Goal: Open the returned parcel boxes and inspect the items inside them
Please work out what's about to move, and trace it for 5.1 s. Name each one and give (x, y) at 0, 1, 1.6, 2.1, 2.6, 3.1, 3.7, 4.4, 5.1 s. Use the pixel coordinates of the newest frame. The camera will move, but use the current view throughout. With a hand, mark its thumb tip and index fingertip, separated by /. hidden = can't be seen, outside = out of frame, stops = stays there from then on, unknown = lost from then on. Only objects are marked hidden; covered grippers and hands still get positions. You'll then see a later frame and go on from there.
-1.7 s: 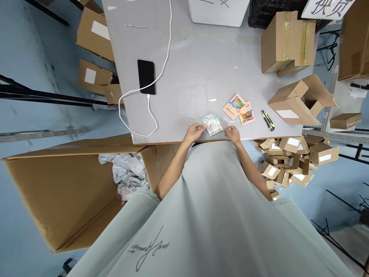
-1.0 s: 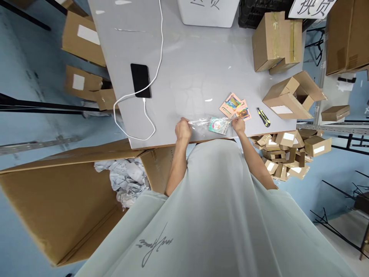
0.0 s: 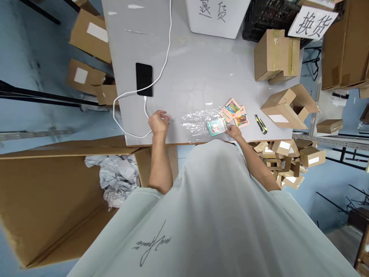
small teal and white book: (217, 127) (227, 122) (234, 124) (236, 125) (227, 119) (227, 117) (234, 123) (241, 119) (232, 127)
clear plastic bag: (199, 124) (215, 119) (235, 120) (236, 120) (241, 112) (248, 118) (245, 130) (243, 130) (238, 134)
left hand: (169, 117)/(168, 114) (210, 126)/(208, 126) (216, 120)/(214, 122) (228, 122)/(231, 121) (224, 116)/(229, 118) (225, 119)/(219, 114) (235, 121)/(228, 118) (241, 125)/(237, 117) unknown
right hand: (226, 131)/(227, 130) (233, 124)/(233, 124) (247, 119)/(249, 120) (254, 126)/(257, 127) (261, 123)/(263, 126) (258, 120)/(262, 113) (243, 121)/(243, 116) (251, 109)/(249, 111) (237, 114)/(240, 118)

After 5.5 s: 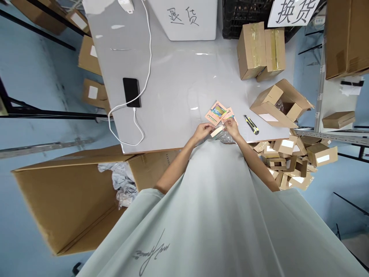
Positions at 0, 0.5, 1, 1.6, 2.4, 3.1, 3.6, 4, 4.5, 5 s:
small teal and white book: (217, 132) (215, 130) (216, 129) (216, 126) (203, 112) (199, 121) stops
clear plastic bag: (226, 138) (225, 137) (224, 137) (220, 136) (225, 136) (304, 108) (307, 98) (297, 101) (286, 108) (277, 105)
left hand: (214, 128)/(215, 129) (208, 121)/(205, 122) (211, 134)/(213, 129) (211, 128)/(213, 124) (185, 109)/(182, 102) (205, 119)/(196, 113) (286, 102)/(283, 94) (282, 111)/(287, 102) (269, 114)/(270, 113) (255, 107)/(259, 101)
right hand: (221, 120)/(225, 122) (222, 121)/(224, 122) (223, 120)/(226, 122) (229, 124)/(225, 127) (239, 129)/(238, 133) (334, 117)/(322, 115) (306, 112)/(303, 110) (277, 115)/(277, 119) (276, 121)/(281, 105) (270, 110)/(269, 109)

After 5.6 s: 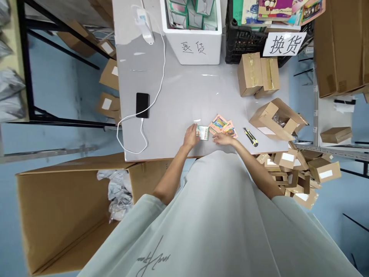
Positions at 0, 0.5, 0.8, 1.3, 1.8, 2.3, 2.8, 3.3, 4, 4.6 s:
small teal and white book: (201, 132) (201, 143) (200, 134) (206, 129) (212, 127) (213, 130) (210, 131) (207, 132) (211, 138) (210, 135)
left hand: (199, 138)/(197, 125) (201, 144)/(198, 141) (197, 132)/(199, 129) (211, 134)/(202, 130) (201, 131)/(208, 126) (200, 132)/(205, 126) (194, 132)/(202, 124) (192, 133)/(202, 123) (210, 143)/(212, 136) (199, 141)/(207, 125)
right hand: (210, 143)/(211, 141) (211, 144)/(211, 143) (203, 140)/(205, 136) (207, 138)/(212, 133) (230, 130)/(228, 128) (235, 132)/(231, 131) (232, 135)/(228, 132) (229, 136)/(227, 134) (212, 147)/(218, 139) (226, 140)/(226, 137)

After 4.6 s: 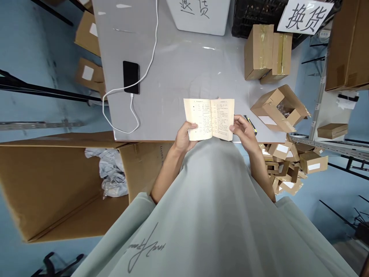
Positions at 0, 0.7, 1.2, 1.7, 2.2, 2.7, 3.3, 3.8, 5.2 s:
small teal and white book: (210, 119) (209, 121) (209, 123) (209, 124) (217, 123) (221, 128) (233, 120) (231, 120) (263, 83)
left hand: (197, 124)/(206, 108) (199, 128)/(208, 109) (213, 133)/(211, 122) (202, 128)/(213, 121) (208, 127)/(210, 120) (216, 129)/(211, 128) (231, 127)/(229, 122) (234, 108)/(231, 108) (287, 77)/(274, 73)
right hand: (228, 126)/(227, 122) (227, 129)/(225, 124) (210, 134)/(216, 126) (220, 135)/(223, 128) (217, 133)/(221, 123) (224, 132)/(224, 124) (239, 112)/(228, 118) unknown

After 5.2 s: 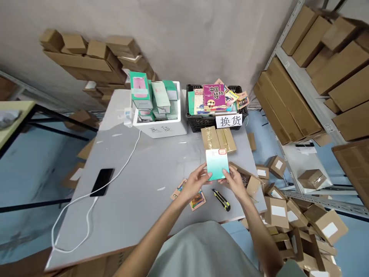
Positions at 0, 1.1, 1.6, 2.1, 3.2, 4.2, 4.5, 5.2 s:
small teal and white book: (217, 164) (237, 104) stops
small peach book with landscape cover: (179, 190) (179, 190) (186, 194) (183, 200) (154, 235) (152, 233) (149, 236) (148, 239)
left hand: (212, 174)/(212, 164) (203, 152)/(201, 149) (183, 195)/(182, 189) (182, 207)/(182, 198) (142, 239)/(153, 225) (148, 236)/(156, 222) (144, 249)/(152, 226) (136, 245)/(144, 241)
right hand: (222, 170)/(221, 171) (233, 134)/(237, 134) (198, 191)/(200, 188) (184, 206)/(187, 206) (170, 232)/(179, 216) (163, 234)/(171, 220) (161, 239)/(169, 224) (165, 237)/(174, 225)

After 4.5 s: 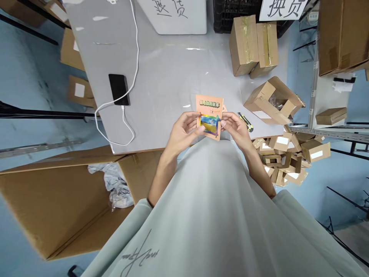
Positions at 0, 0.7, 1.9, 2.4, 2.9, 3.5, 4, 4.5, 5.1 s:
small peach book with landscape cover: (209, 117) (207, 120) (199, 123) (206, 122) (212, 120) (226, 111) (252, 100) (285, 62) outside
left hand: (205, 128)/(200, 117) (193, 126)/(194, 128) (191, 129)/(202, 118) (196, 127)/(205, 113) (204, 121)/(206, 116) (218, 111)/(223, 113) (244, 107)/(236, 93) (274, 76)/(264, 71) outside
right hand: (221, 122)/(217, 118) (224, 122)/(223, 119) (208, 126)/(210, 118) (215, 125)/(218, 118) (220, 120)/(220, 115) (224, 126)/(218, 118) (251, 111)/(244, 105) (284, 70)/(276, 72) outside

